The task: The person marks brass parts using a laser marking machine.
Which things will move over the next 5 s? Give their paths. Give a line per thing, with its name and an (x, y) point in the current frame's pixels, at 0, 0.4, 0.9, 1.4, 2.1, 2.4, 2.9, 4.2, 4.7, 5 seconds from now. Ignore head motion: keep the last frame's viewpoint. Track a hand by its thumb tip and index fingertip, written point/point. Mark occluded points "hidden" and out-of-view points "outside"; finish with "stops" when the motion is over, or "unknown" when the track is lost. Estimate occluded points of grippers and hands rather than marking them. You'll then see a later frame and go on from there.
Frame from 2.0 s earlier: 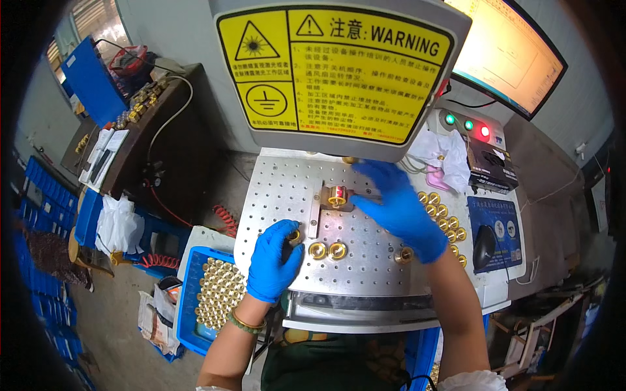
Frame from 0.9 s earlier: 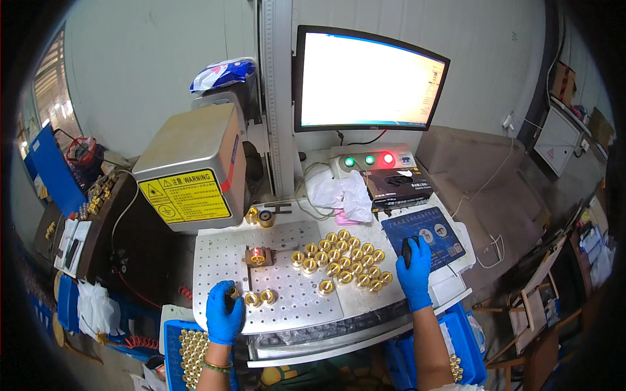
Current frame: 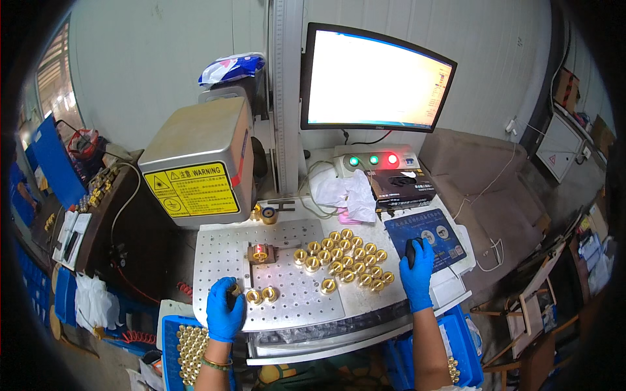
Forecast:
brass fitting: (260, 253) (260, 253) (260, 253) (260, 253) (260, 253) (260, 253) (260, 253) (264, 252) (253, 244) (228, 281)
brass fitting: (329, 285) (329, 285) (329, 285) (329, 285) (305, 292) (284, 300) (282, 299) (282, 249) (274, 247) (264, 251)
left hand: (241, 298)/(233, 282) (241, 299)/(232, 282) (241, 299)/(233, 282) (241, 298)/(233, 280) (247, 296)/(231, 273) (278, 311)/(271, 288) (282, 298)/(287, 287) (268, 267)/(258, 236) (260, 253)/(252, 237) (238, 291)/(227, 271)
right hand: (406, 260)/(416, 242) (405, 261)/(414, 243) (405, 262)/(414, 244) (352, 286)/(351, 272) (313, 299)/(309, 290) (294, 309)/(287, 298) (292, 310)/(281, 291) (292, 252)/(288, 239) (281, 248)/(278, 239) (271, 251)/(268, 240)

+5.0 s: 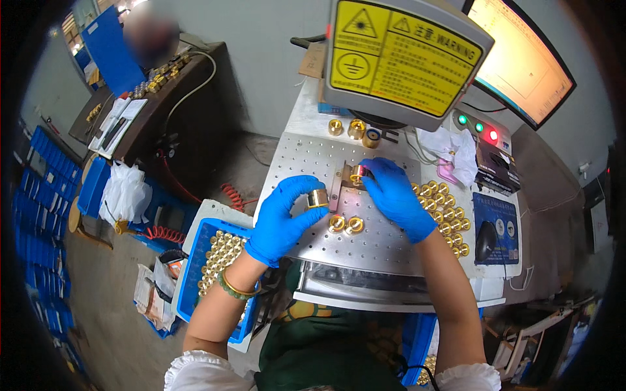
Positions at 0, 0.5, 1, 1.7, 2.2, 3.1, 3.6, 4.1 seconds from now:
brass fitting: (317, 198) (318, 213) (321, 220) (322, 225) (306, 228) (320, 253) hidden hidden
left hand: (323, 213)/(318, 185) (323, 227)/(322, 199) (326, 233)/(326, 205) (327, 239)/(326, 211) (313, 239)/(306, 209) (319, 248)/(319, 237) (213, 304)/(208, 299) (212, 302)/(208, 302)
right hand: (366, 177)/(365, 164) (376, 228)/(377, 201) (374, 236)/(376, 213) (374, 236)/(374, 216) (374, 236)/(374, 215) (373, 235)/(373, 216) (387, 229)/(381, 212) (388, 229)/(383, 213)

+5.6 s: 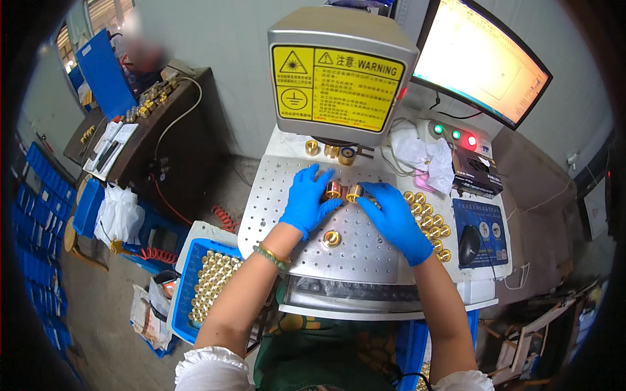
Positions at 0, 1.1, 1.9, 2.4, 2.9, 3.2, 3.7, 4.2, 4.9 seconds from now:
brass fitting: (334, 191) (318, 238) stops
brass fitting: (354, 194) (332, 194) (332, 194) (332, 194) (332, 194) (332, 194) (332, 191) (309, 193) (301, 237)
brass fitting: hidden (371, 211) (342, 217) (363, 203) (359, 201) (355, 197) (352, 191) (335, 189) (332, 194)
left hand: (338, 199)/(333, 174) (320, 247)/(323, 222) (328, 209)/(339, 202) (284, 195)/(291, 182) (302, 193)/(303, 179) (318, 198)/(310, 172) (336, 205)/(330, 171) (317, 203)/(309, 186) (304, 247)/(302, 220)
right hand: (360, 201)/(361, 187) (374, 215)/(375, 204) (349, 228)/(350, 197) (374, 209)/(372, 190) (372, 206)/(370, 189) (366, 203)/(366, 187) (361, 198)/(360, 184) (345, 193)/(346, 180) (412, 208)/(416, 187)

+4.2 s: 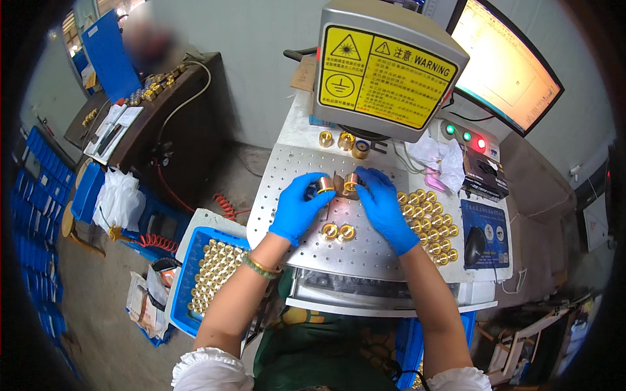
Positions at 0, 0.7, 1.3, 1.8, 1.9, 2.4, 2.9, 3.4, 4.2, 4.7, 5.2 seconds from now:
brass fitting: (325, 185) (313, 230) (314, 232) (314, 232) (314, 232) (314, 232) (314, 232) (314, 232) (314, 232) (314, 231) hidden
brass fitting: (351, 183) (348, 187) (348, 187) (348, 187) (348, 187) (348, 187) (348, 187) (346, 185) (290, 227) (300, 244) hidden
brass fitting: hidden (421, 239) (414, 246) (371, 227) (365, 222) (358, 209) (371, 196) (368, 189) (347, 186) stops
left hand: (330, 196)/(322, 178) (315, 240)/(315, 212) (332, 240)/(333, 214) (364, 229)/(365, 209) (360, 226)/(360, 206) (357, 221)/(351, 197) (333, 195)/(324, 165) (347, 202)/(345, 163) (296, 238)/(297, 214) (301, 242)/(312, 229) (310, 257)/(311, 246)
right hand: (358, 187)/(360, 174) (425, 206)/(430, 186) (415, 250)/(417, 241) (379, 242)/(378, 217) (374, 237)/(373, 211) (366, 223)/(365, 198) (379, 205)/(378, 187) (374, 197)/(376, 181) (355, 196)/(357, 173) (380, 245)/(383, 226) (386, 242)/(386, 227)

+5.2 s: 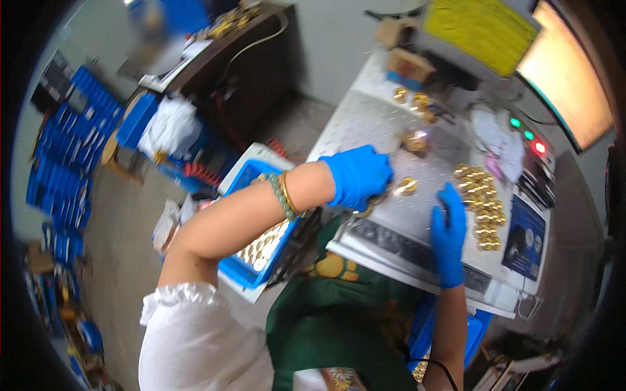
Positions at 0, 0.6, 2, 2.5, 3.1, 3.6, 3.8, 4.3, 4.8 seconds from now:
brass fitting: (417, 142) (417, 142) (417, 142) (417, 142) (417, 142) (417, 142) (407, 146) (385, 156) (392, 183)
brass fitting: (461, 171) hidden hidden hidden (461, 171) (450, 159) (447, 150) (419, 139) (417, 141)
left hand: (365, 204)/(368, 193) (251, 266)/(244, 262) (254, 270)/(250, 270) (258, 271)/(255, 266) (286, 205)/(286, 197) (441, 160)/(443, 154) (428, 150)/(426, 131) (389, 166)/(386, 148) (392, 193)/(399, 170)

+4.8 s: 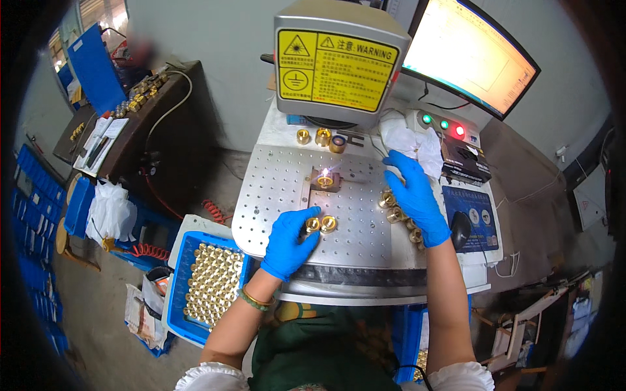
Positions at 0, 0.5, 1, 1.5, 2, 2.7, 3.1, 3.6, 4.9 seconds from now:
brass fitting: (326, 179) (326, 179) (326, 179) (326, 179) (326, 179) (326, 180) (319, 174) (294, 222) (292, 224)
brass fitting: hidden (361, 207) (340, 205) (329, 205) (336, 205) (346, 179) (339, 177) (325, 179) (325, 179)
left hand: (317, 234)/(316, 211) (324, 224)/(317, 195) (329, 204)/(337, 193) (335, 205)/(337, 191) (308, 197)/(319, 193) (323, 195)/(316, 159) (325, 184)/(318, 162) (301, 229)/(297, 212) (341, 210)/(338, 193)
right hand: (385, 178)/(388, 156) (368, 211)/(369, 204) (348, 219)/(348, 196) (342, 218)/(340, 195) (348, 216)/(346, 194) (355, 187)/(355, 174) (348, 183)/(349, 170) (349, 183)/(347, 164) (349, 222)/(348, 196)

